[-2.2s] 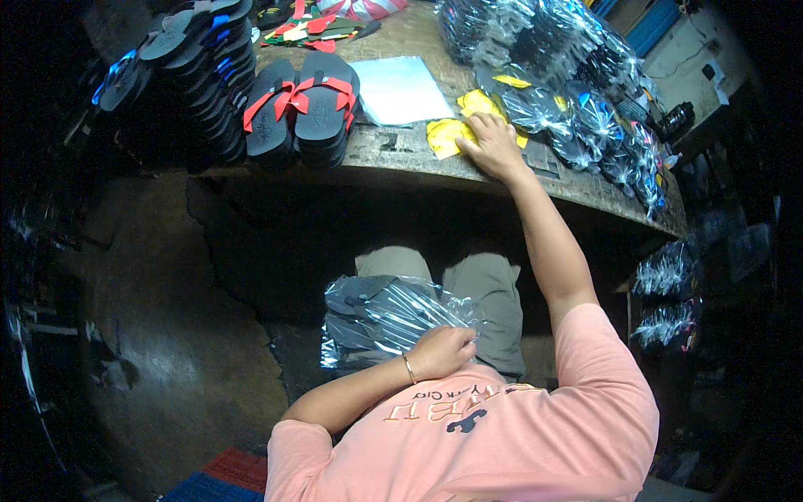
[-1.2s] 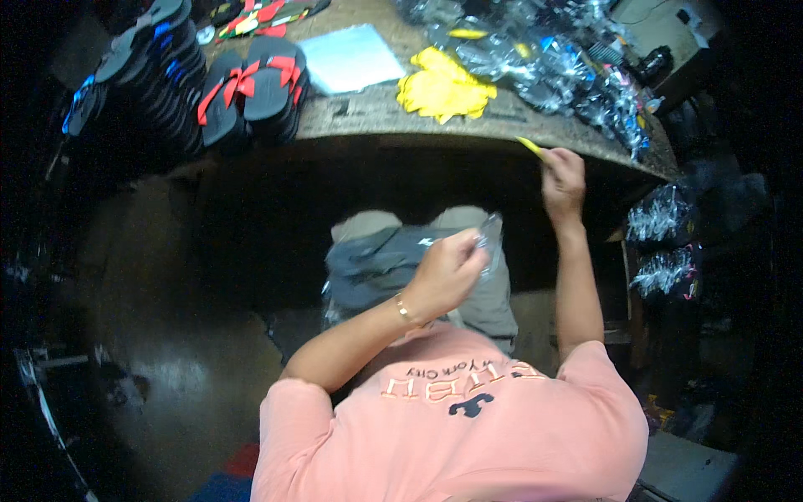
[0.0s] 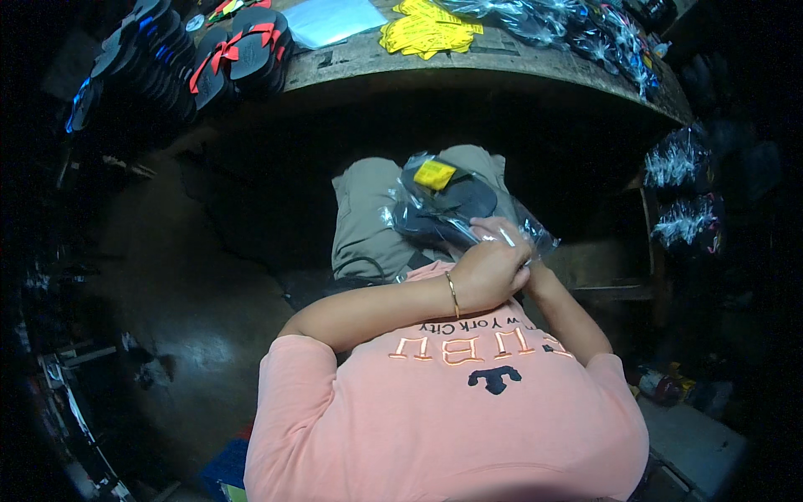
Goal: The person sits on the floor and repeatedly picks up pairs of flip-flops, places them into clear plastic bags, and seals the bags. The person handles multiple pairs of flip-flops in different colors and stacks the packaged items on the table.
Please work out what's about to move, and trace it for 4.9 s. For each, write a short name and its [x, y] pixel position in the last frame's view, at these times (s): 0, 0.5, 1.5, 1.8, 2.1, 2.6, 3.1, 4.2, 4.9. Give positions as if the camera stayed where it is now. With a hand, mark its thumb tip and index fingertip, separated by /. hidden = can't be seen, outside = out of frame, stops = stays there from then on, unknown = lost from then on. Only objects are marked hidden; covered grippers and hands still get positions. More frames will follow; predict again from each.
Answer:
dark flip-flops in clear plastic bag: [449, 207] [470, 214] [512, 169] [517, 202] [518, 201] [524, 214] [521, 217] stops
yellow paper label: [434, 174] [452, 186] [511, 141] [536, 216] [537, 215] [544, 221] [543, 222] [547, 228] [549, 226]
left hand: [525, 269]/[518, 263] [561, 295]/[551, 285] [521, 243]/[519, 239] [476, 224]/[469, 229] [481, 231]/[474, 227] [480, 222]/[476, 236] [472, 230]/[470, 243] [421, 198]/[439, 190] [431, 194]/[437, 190]
right hand: [484, 250]/[475, 229] [538, 270]/[544, 255] [527, 217]/[526, 209] [486, 244]/[488, 237] [491, 244]/[494, 237] [485, 247]/[493, 236] [470, 255]/[483, 245] [468, 244]/[475, 239] [488, 252]/[485, 249]

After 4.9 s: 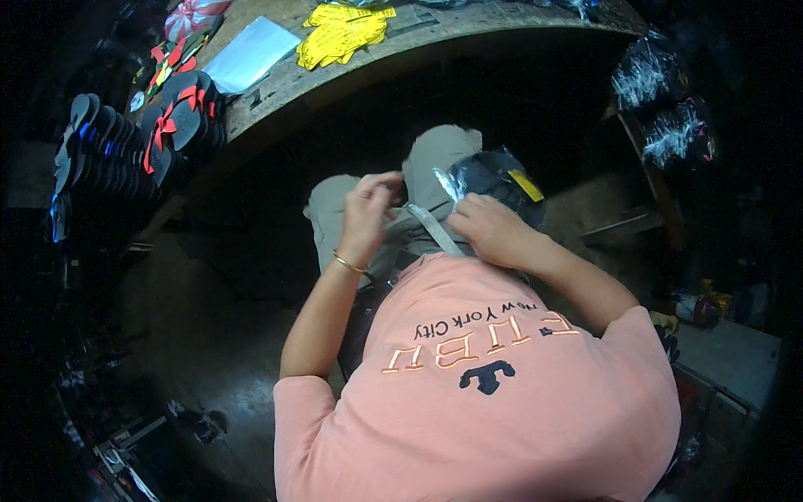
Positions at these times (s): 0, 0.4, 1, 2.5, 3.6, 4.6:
dark flip-flops in clear plastic bag: [497, 188] [492, 187] [486, 193] [484, 190] outside outside
yellow paper label: [526, 186] [523, 196] [520, 184] [513, 185] outside outside
left hand: [395, 192]/[400, 186] [419, 207]/[420, 202] [408, 212]/[411, 214] [409, 210]/[411, 213] outside [471, 159]/[479, 154]
right hand: [470, 231]/[466, 229] [464, 235]/[455, 227] [456, 240]/[453, 232] [422, 221]/[424, 209] [475, 199]/[476, 174] [490, 150]/[467, 105]

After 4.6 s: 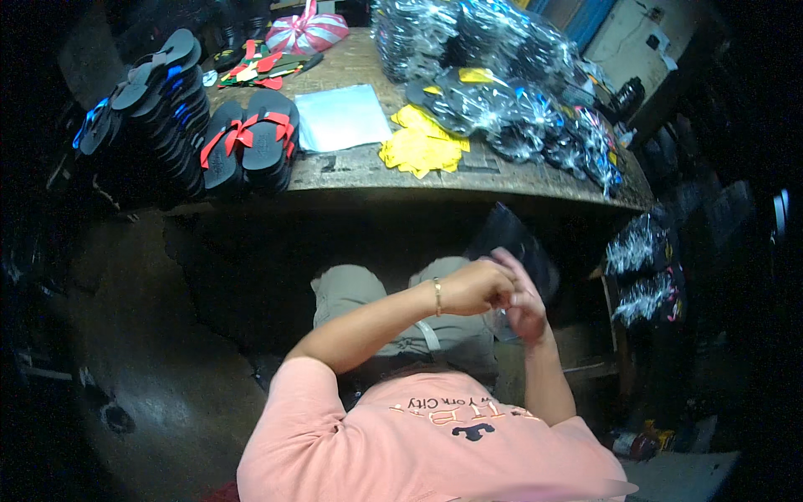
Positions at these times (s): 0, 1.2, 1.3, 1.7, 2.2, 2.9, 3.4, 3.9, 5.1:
clear plastic bag: [512, 261] [392, 319] [389, 317] [356, 303] [183, 128] [335, 277] [382, 286] [436, 238] [422, 281]
pair of black flip-flops with red straps: [246, 134] [246, 134] [246, 134] [246, 134] [252, 128] [413, 316] [422, 327] stops
left hand: [485, 297]/[493, 296] [361, 291]/[380, 268] [345, 266]/[341, 248] [315, 272]/[323, 272] [255, 119]/[239, 113] [408, 303]/[399, 299] [407, 297]/[405, 291] [411, 244]/[407, 238] [371, 307]/[372, 301]
right hand: [509, 299]/[500, 255] [428, 293]/[425, 296] [428, 282]/[430, 287] [391, 282]/[400, 289] [428, 315]/[428, 318] [427, 316]/[442, 282] [447, 291]/[449, 282] [484, 245]/[477, 249] [472, 299]/[476, 294]

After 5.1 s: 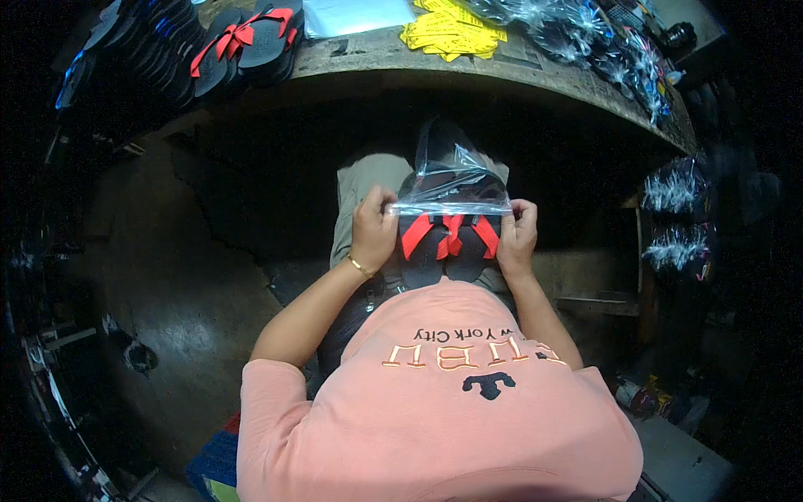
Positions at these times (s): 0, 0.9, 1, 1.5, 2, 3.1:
clear plastic bag: [449, 178] [442, 149] [457, 127] [396, 208] [463, 231] [465, 231]
pair of black flip-flops with red straps: [450, 230] [432, 144] [411, 117] [391, 206] [450, 227] [456, 225]
yellow paper label: hidden hidden hidden [502, 64] [489, 222] [450, 206]
left hand: [389, 206]/[391, 199] [406, 125]/[392, 131] [429, 147]/[410, 153] [497, 223]/[488, 233] [566, 279]/[559, 270] [537, 314]/[532, 307]
right hand: [505, 205]/[509, 200] [508, 155]/[508, 154] [550, 107]/[539, 111] [526, 86]/[522, 77] [514, 248]/[509, 228] [486, 281]/[478, 261]

